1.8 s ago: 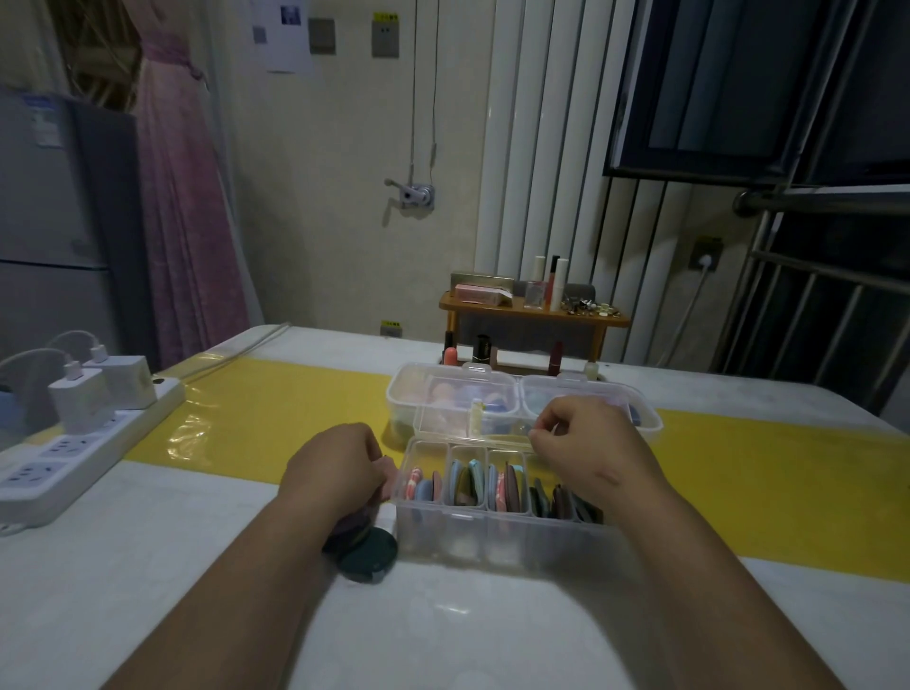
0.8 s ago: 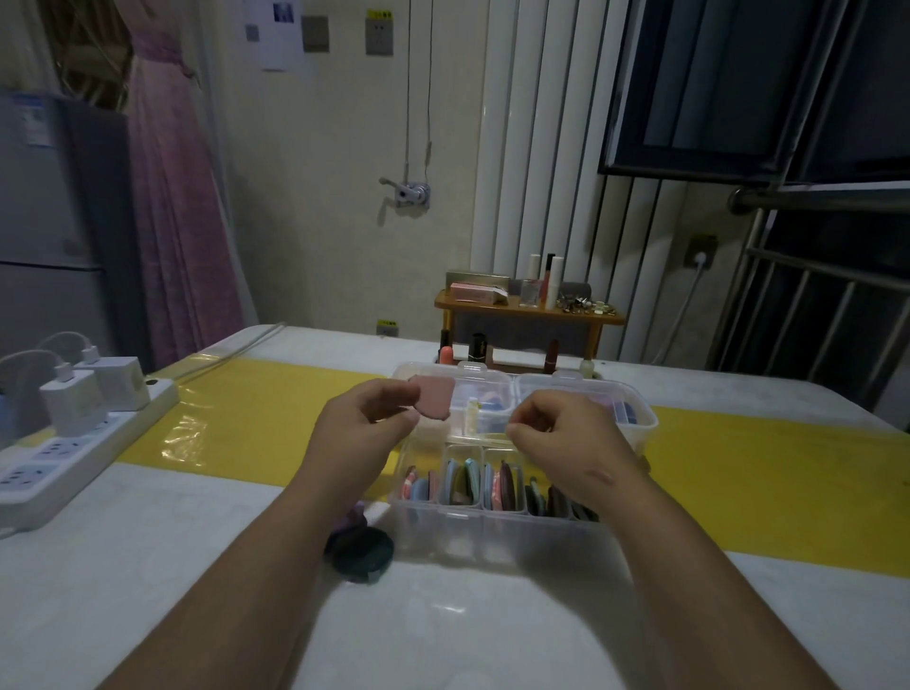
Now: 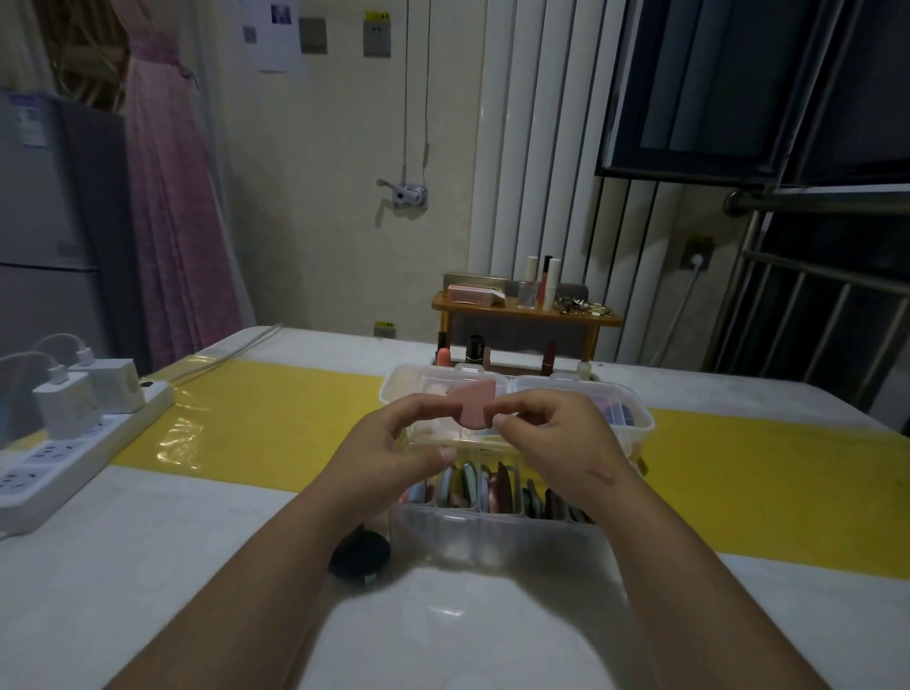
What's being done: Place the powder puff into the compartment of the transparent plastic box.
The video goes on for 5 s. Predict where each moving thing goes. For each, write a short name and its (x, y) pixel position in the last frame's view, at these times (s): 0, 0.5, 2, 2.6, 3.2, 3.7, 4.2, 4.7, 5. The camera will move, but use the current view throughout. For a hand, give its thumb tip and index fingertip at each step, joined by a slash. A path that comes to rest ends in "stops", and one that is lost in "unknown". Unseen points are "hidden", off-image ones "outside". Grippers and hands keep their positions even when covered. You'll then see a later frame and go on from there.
pink powder puff: (473, 403) (516, 408) (576, 494) (566, 499) hidden hidden hidden hidden hidden
clear compartment box with yellow handle: (508, 512) (508, 512) (508, 512) (508, 512) (483, 514) (509, 516) stops
left hand: (452, 447)/(462, 401) (410, 438)/(427, 436) (370, 434)/(388, 428) (371, 433)/(389, 428) (389, 436)/(401, 429) (334, 465)/(349, 466) (347, 557)/(346, 504) (369, 495)/(368, 472) (389, 453)/(386, 450)
right hand: (499, 410)/(479, 399) (523, 416)/(517, 405) (568, 460)/(568, 463) (566, 453)/(565, 460) (505, 435)/(494, 415) (501, 443)/(490, 439) stops

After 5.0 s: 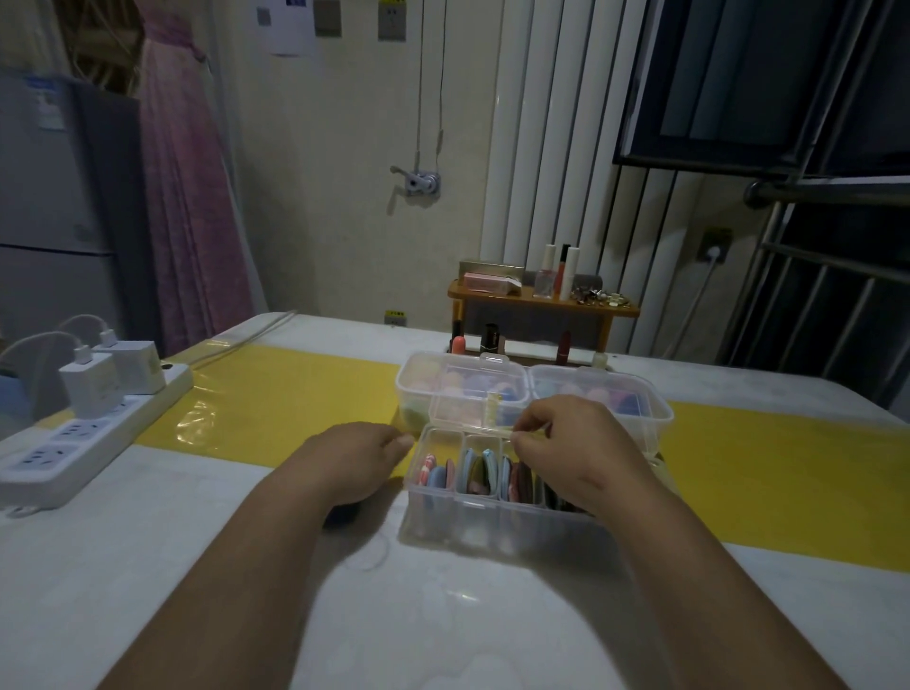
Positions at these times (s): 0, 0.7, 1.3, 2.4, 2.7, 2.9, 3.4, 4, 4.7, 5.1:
mauve-brown powder puff: hidden (432, 389) (530, 415) (634, 488) (632, 497) (629, 497) stops
left hand: (407, 439)/(403, 436) (412, 389)/(428, 383) (425, 416)/(443, 417) (416, 423)/(427, 423) (416, 424)/(427, 424) (416, 424)/(427, 423) (415, 422)/(426, 424) (409, 420)/(426, 419) (345, 439)/(383, 442) (370, 479)/(375, 468)
right hand: (517, 426)/(508, 422) (510, 406)/(498, 393) (536, 411)/(525, 400) (619, 450)/(620, 444) (607, 468)/(620, 442) (614, 458)/(617, 439) (627, 449)/(625, 430) (602, 423)/(607, 434) (529, 420)/(521, 423) (531, 415)/(520, 421)

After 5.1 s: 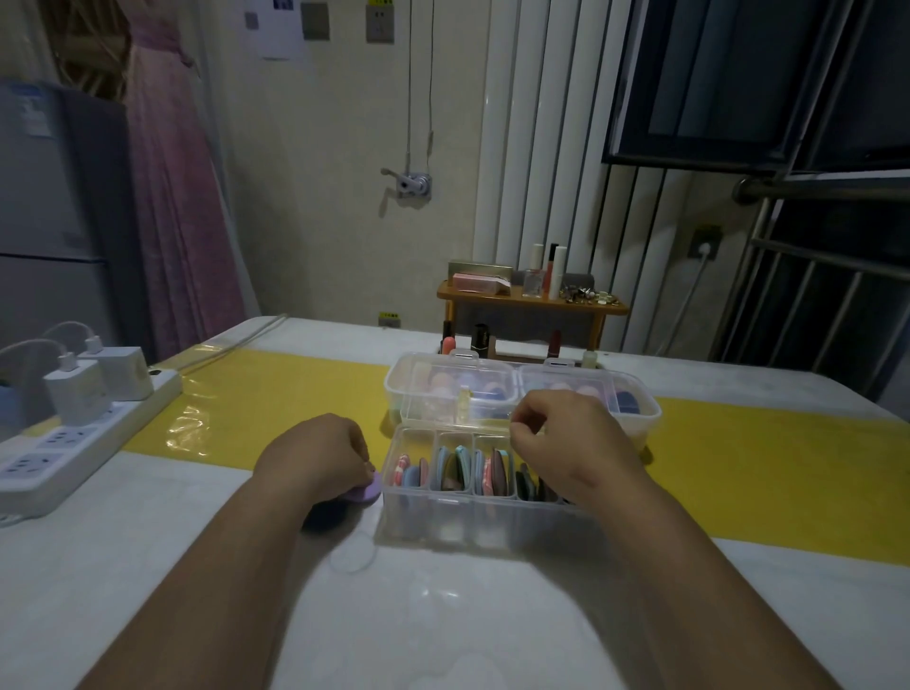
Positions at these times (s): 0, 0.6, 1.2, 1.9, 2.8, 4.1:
purple round powder puff: (364, 491) (365, 431) (418, 396) (519, 406) (629, 466) (625, 493)
left hand: (359, 481)/(363, 470) (338, 438)/(361, 419) (394, 394)/(413, 372) (430, 409)/(443, 391) (425, 422)/(436, 414) (424, 425)/(435, 415)
right hand: (517, 415)/(507, 421) (516, 413)/(507, 419) (503, 411)/(492, 409) (538, 398)/(522, 394) (607, 413)/(605, 430) (610, 446)/(611, 430)

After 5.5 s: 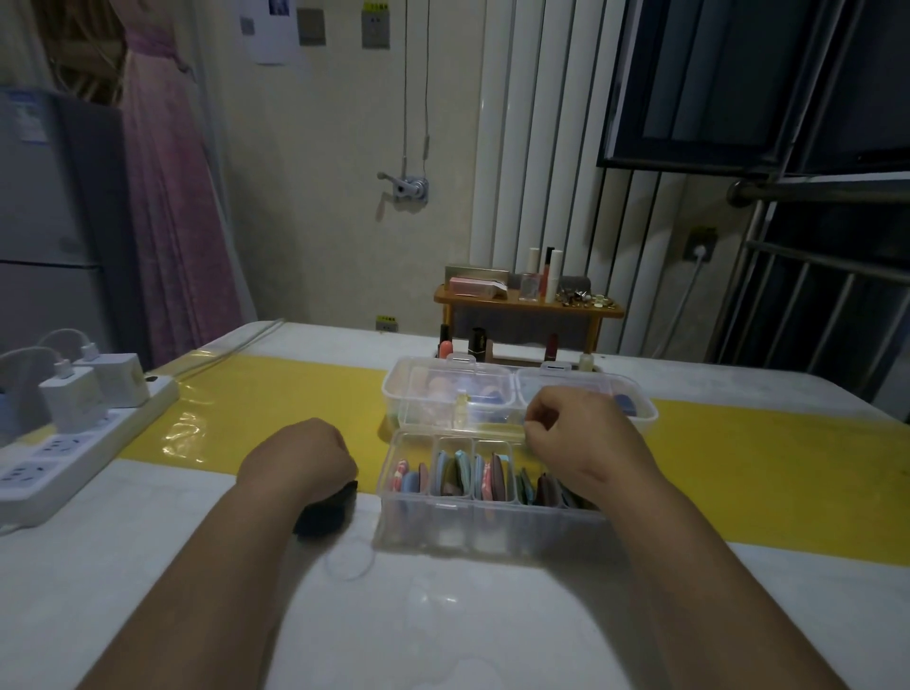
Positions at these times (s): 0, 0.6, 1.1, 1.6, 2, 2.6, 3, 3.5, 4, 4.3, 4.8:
olive green round powder puff: (346, 491) (350, 492) (360, 439) (421, 399) (470, 414) (517, 445) (505, 475) (503, 482) stops
left hand: (340, 466)/(345, 469) (345, 467)/(358, 437) (342, 422)/(350, 414) (403, 391)/(416, 373) (451, 409)/(459, 395) (489, 471)/(512, 469) (495, 474)/(506, 467) (495, 474)/(506, 468) (493, 475)/(506, 469) (494, 473)/(503, 465) (494, 482)/(495, 475)
right hand: (530, 417)/(520, 419) (533, 410)/(522, 409) (527, 405)/(517, 401) (503, 409)/(478, 398) (500, 401)/(484, 403) (513, 418)/(504, 418) (491, 436)/(480, 427) (483, 440)/(485, 422) (490, 446)/(482, 441) (487, 459)/(479, 448) (493, 462)/(495, 468)

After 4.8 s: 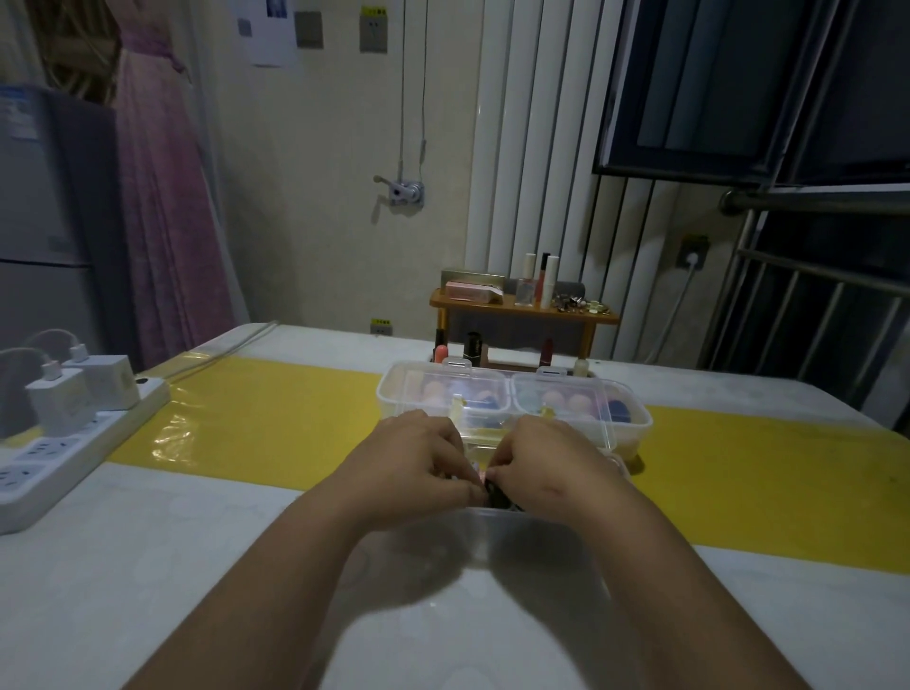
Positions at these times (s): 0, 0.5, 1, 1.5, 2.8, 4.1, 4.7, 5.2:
dark teal round powder puff: (315, 522) (315, 522) (307, 532) (350, 445) (537, 471) (534, 489) (532, 478) (532, 478)
left hand: (489, 488)/(491, 481) (360, 436)/(388, 436) (322, 494)/(336, 483) (337, 429)/(360, 407) (412, 410)/(414, 417) (409, 418)/(409, 409) (398, 414)/(394, 394) (419, 391)/(389, 369)
right hand: (489, 467)/(490, 474) (509, 432)/(489, 431) (524, 426)/(505, 424) (534, 410)/(518, 394) (522, 446)/(511, 453) (526, 476)/(523, 467) (599, 421)/(589, 416) (587, 397)/(614, 389)

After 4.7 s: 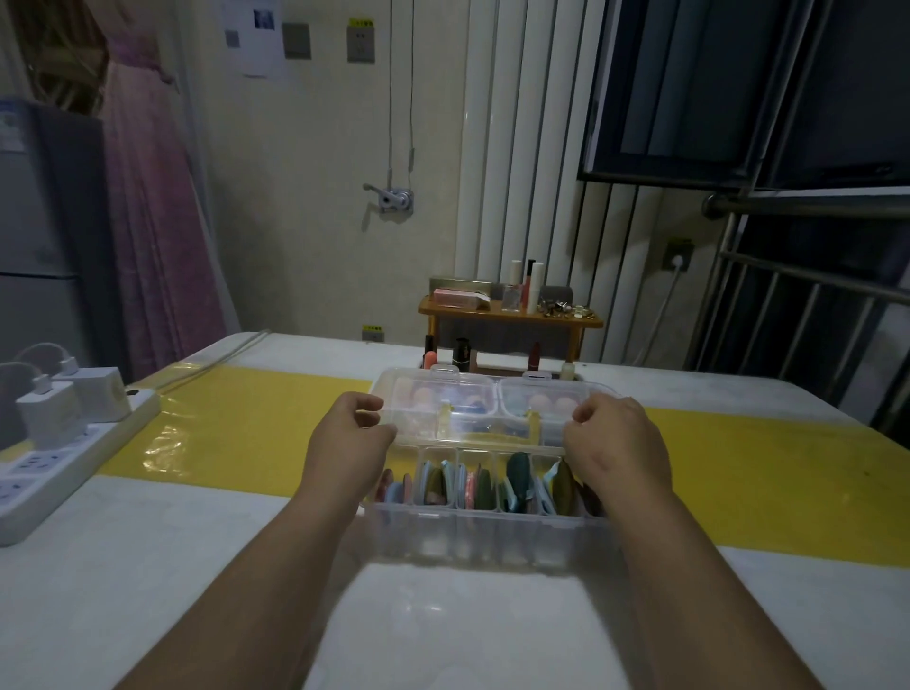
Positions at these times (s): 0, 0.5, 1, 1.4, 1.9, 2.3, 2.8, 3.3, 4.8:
clear compartment box with yellow handle: (492, 512) (488, 513) (495, 515) (499, 514) (491, 512) (491, 507) (501, 440) (495, 366) (495, 374)
left hand: (387, 420)/(383, 400) (407, 397)/(378, 376) (352, 361)/(390, 393) (402, 445)/(402, 442) (397, 467)/(415, 461) (439, 529)/(407, 438) (429, 459)/(410, 422) (437, 368)/(407, 349) (442, 425)/(413, 386)
right hand: (582, 423)/(574, 418) (570, 399)/(597, 391) (662, 371)/(609, 394) (604, 462)/(583, 451) (597, 485)/(568, 463) (540, 533)/(558, 455) (557, 466)/(610, 404) (542, 374)/(578, 343) (552, 435)/(588, 398)

